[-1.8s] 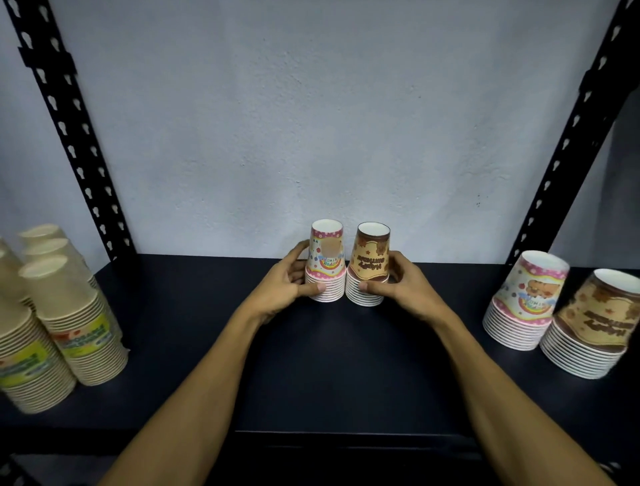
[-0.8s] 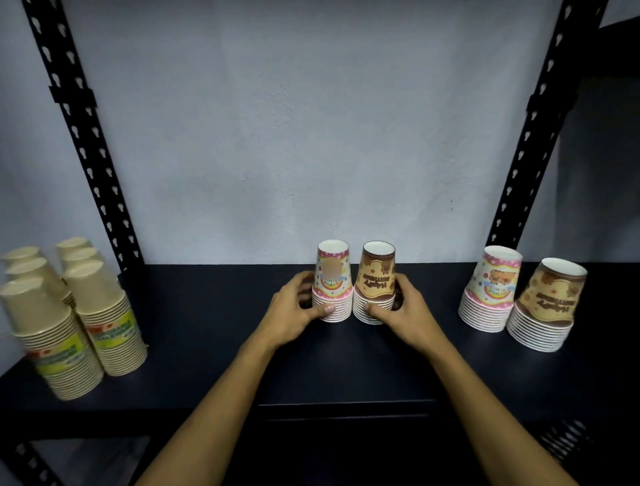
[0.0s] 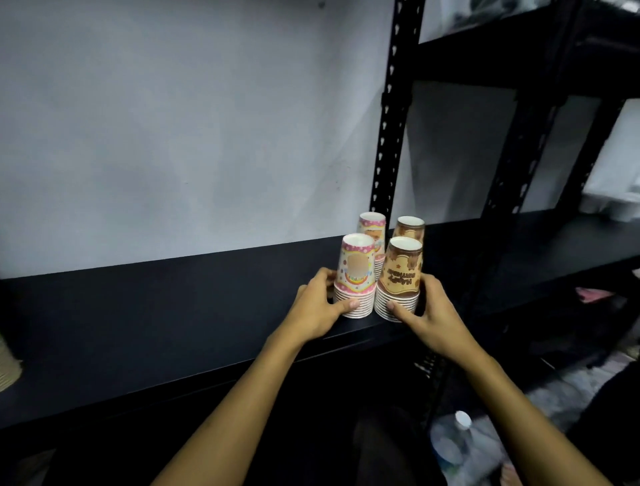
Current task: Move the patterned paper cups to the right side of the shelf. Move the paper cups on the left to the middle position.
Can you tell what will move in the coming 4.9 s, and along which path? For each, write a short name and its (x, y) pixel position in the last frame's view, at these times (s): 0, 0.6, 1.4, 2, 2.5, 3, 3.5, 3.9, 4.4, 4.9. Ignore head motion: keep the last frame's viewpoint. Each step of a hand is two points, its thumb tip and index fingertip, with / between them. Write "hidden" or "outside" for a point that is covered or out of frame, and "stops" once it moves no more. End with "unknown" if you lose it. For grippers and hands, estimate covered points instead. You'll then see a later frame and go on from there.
pink patterned cup stack: (356, 276) (374, 264) (371, 254) (356, 254) stops
brown patterned cup stack: (400, 279) (413, 269) (404, 259) (396, 264) stops
beige paper cup stack: outside outside outside outside outside outside outside outside (140, 293) (186, 278)
beige paper cup stack: (6, 366) (6, 366) (6, 366) (6, 366) (6, 366) (6, 366) outside outside (177, 281) (220, 272)
left hand: (360, 304)/(341, 276) (381, 272)/(345, 236) (389, 229)/(377, 211) (315, 233)/(298, 214) (143, 355)/(123, 333) (124, 368)/(108, 347) outside outside (155, 318)/(122, 288) (201, 299)/(172, 264)
right hand: (389, 308)/(405, 275) (411, 273)/(438, 241) (385, 245)/(394, 218) (335, 244)/(336, 220) (180, 339)/(195, 309) (178, 341)/(189, 313) outside outside/(8, 324) (178, 316)/(187, 280) (217, 303)/(229, 265)

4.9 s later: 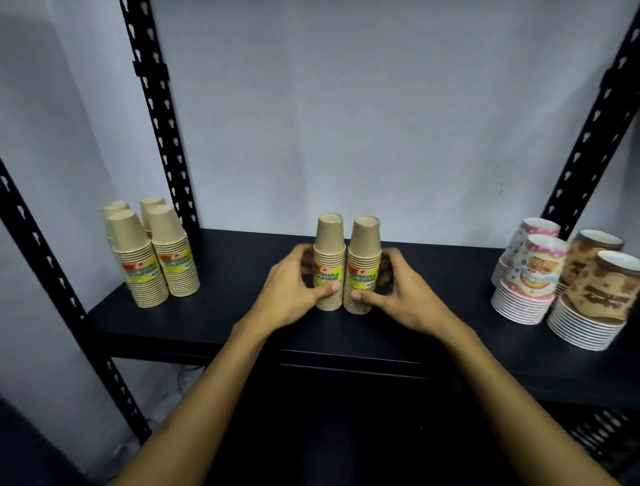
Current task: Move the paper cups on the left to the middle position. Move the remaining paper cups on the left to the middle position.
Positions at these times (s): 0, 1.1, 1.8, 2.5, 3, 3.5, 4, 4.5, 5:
beige paper cup stack: (329, 262) (333, 226) (332, 222) (332, 222) (323, 219) stops
beige paper cup stack: (362, 265) (357, 226) (358, 221) (356, 221) (348, 221) stops
beige paper cup stack: (138, 260) (138, 260) (138, 260) (138, 260) (138, 260) (138, 260) (138, 259) (165, 262) (278, 262)
beige paper cup stack: (174, 252) (174, 252) (174, 252) (174, 252) (174, 252) (174, 252) (173, 251) (198, 256) (309, 261)
left hand: (339, 285)/(319, 246) (339, 211)/(338, 187) (337, 255)/(321, 220) (338, 257)/(324, 230) (305, 292)/(290, 271) (228, 313)/(211, 292) (134, 237)/(107, 224) (159, 242)/(141, 230) (277, 244)/(265, 227)
right hand: (353, 293)/(369, 258) (355, 213)/(358, 189) (355, 249)/(360, 225) (356, 255)/(356, 233) (352, 290)/(363, 274) (242, 316)/(253, 292) (165, 250)/(180, 222) (190, 258)/(201, 227) (305, 266)/(314, 237)

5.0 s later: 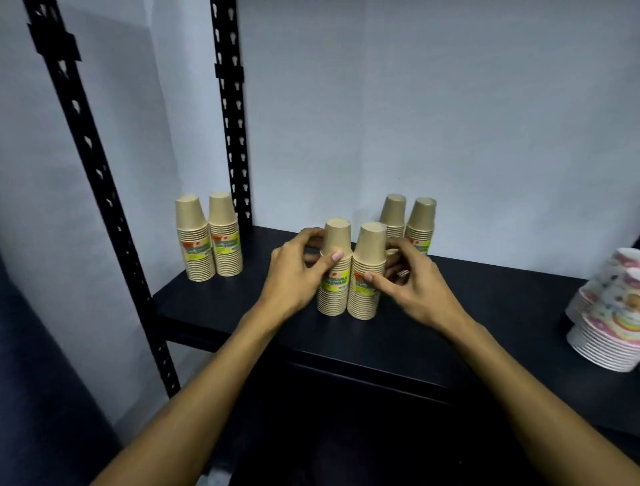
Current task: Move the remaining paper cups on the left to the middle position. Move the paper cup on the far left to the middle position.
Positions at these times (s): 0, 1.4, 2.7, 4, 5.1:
beige paper cup stack: (335, 268) (399, 275) (393, 244) (390, 231) (390, 231)
beige paper cup stack: (367, 271) (437, 282) (422, 248) (419, 238) (419, 238)
left hand: (340, 250)/(327, 232) (396, 313)/(382, 281) (391, 277)/(374, 252) (374, 310)/(351, 285) (197, 213)/(181, 210)
right hand: (365, 276)/(376, 246) (412, 323)/(431, 294) (403, 286)/(419, 266) (405, 306)/(433, 292) (216, 216)/(231, 200)

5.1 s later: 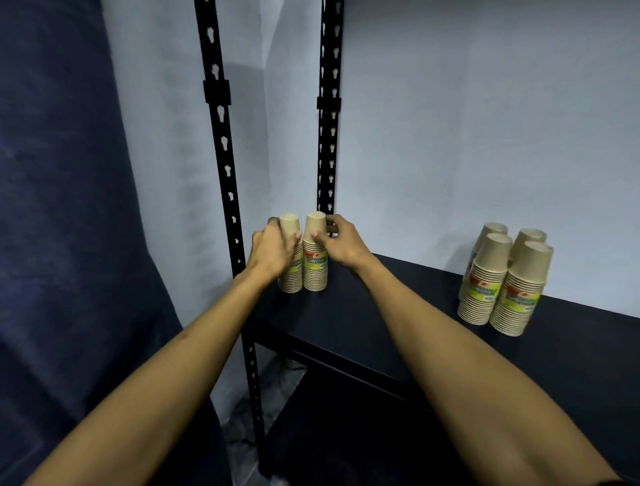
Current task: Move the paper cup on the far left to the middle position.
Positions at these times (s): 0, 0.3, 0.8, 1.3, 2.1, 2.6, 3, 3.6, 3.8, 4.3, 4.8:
beige paper cup stack: (290, 253) (298, 258) (385, 292) (495, 328) (488, 323) (490, 314) (487, 298) (484, 293) stops
beige paper cup stack: (315, 252) (324, 257) (418, 299) (541, 341) (536, 338) (533, 327) (525, 309) (524, 304) (524, 304) (522, 305) (520, 308)
left hand: (298, 231)/(282, 227) (308, 237)/(291, 226) (403, 273)/(384, 253) (523, 311)/(492, 281) (500, 368)/(474, 324) (502, 357)/(477, 317) (497, 336)/(472, 302) (495, 331)/(469, 296) (496, 332)/(470, 297) (457, 248)/(448, 255) (471, 258)/(491, 276)
right hand: (313, 234)/(325, 220) (324, 238)/(331, 228) (422, 281)/(429, 265) (548, 326)/(559, 305) (517, 374)/(536, 344) (514, 362)/(550, 329) (511, 343)/(539, 325) (506, 335)/(533, 316) (504, 335)/(530, 316) (592, 276)/(559, 281) (542, 271)/(504, 273)

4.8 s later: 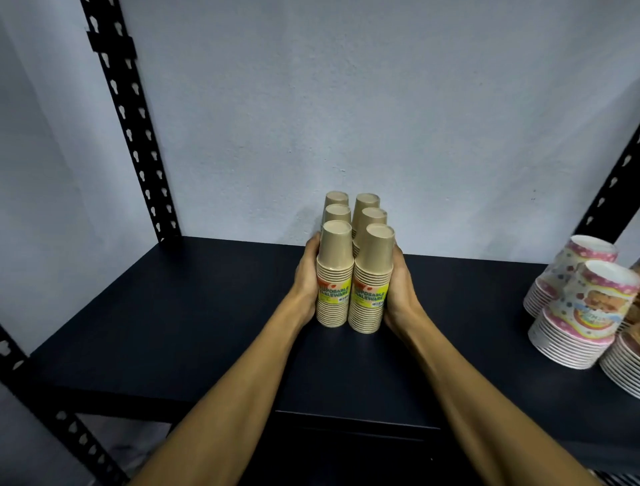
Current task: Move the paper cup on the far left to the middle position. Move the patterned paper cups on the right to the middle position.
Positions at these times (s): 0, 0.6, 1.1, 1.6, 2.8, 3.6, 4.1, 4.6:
pink patterned cup stack: (585, 314) (585, 314) (585, 314) (585, 314) (585, 314) (585, 314) (546, 319) (506, 327)
brown patterned cup stack: (627, 356) (627, 356) (627, 356) (627, 356) (627, 356) (627, 356) (620, 344) (575, 345)
beige paper cup stack: (334, 274) (328, 295) (326, 295) (324, 299) (327, 303) stops
beige paper cup stack: (371, 279) (370, 299) (368, 297) (366, 302) stops
left hand: (321, 234)/(346, 248) (316, 252)/(348, 267) (293, 246)/(314, 255) (325, 342)/(306, 307) (394, 443)/(344, 385) (613, 357)/(547, 288) (568, 362)/(529, 301) (540, 375)/(487, 308)
right hand: (385, 237)/(352, 246) (383, 253)/(350, 265) (405, 261)/(382, 258) (357, 345)/(374, 326) (480, 420)/(469, 370) outside (634, 371)/outside (589, 374)/(618, 342)

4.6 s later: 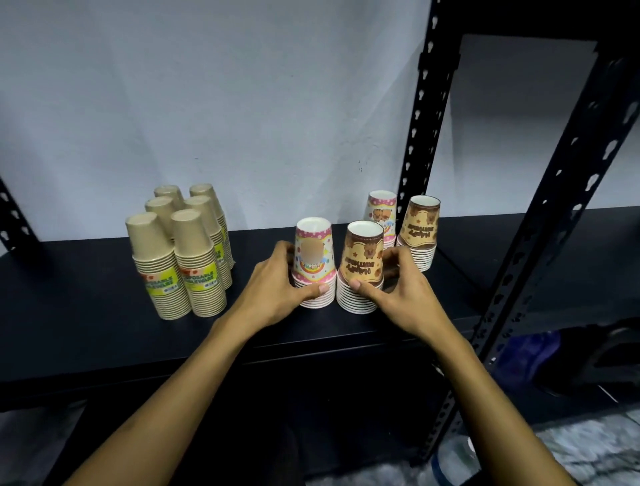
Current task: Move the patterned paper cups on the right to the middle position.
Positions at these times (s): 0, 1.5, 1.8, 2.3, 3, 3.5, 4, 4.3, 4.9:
pink patterned cup stack: (314, 263) (244, 242) stops
brown patterned cup stack: (361, 267) (286, 238) stops
pink patterned cup stack: (380, 218) (380, 218) (380, 218) (380, 218) (380, 218) (380, 218) (377, 229) (374, 234) (323, 270)
brown patterned cup stack: (418, 233) (418, 233) (418, 233) (418, 233) (418, 233) (418, 233) (417, 231) (414, 237) (372, 272)
left hand: (329, 290)/(300, 251) (245, 221)/(251, 206) (245, 220)/(254, 203) (246, 220)/(253, 204) (380, 259)/(375, 229) (387, 271)/(360, 241) (388, 256)/(365, 232) (385, 264)/(360, 237) (338, 307)/(309, 270)
right hand: (351, 280)/(378, 256) (278, 225)/(285, 198) (278, 226)/(285, 202) (283, 226)/(284, 202) (378, 295)/(386, 284) (402, 274)/(433, 263) (404, 257)/(431, 242) (402, 264)/(428, 248) (360, 307)/(388, 281)

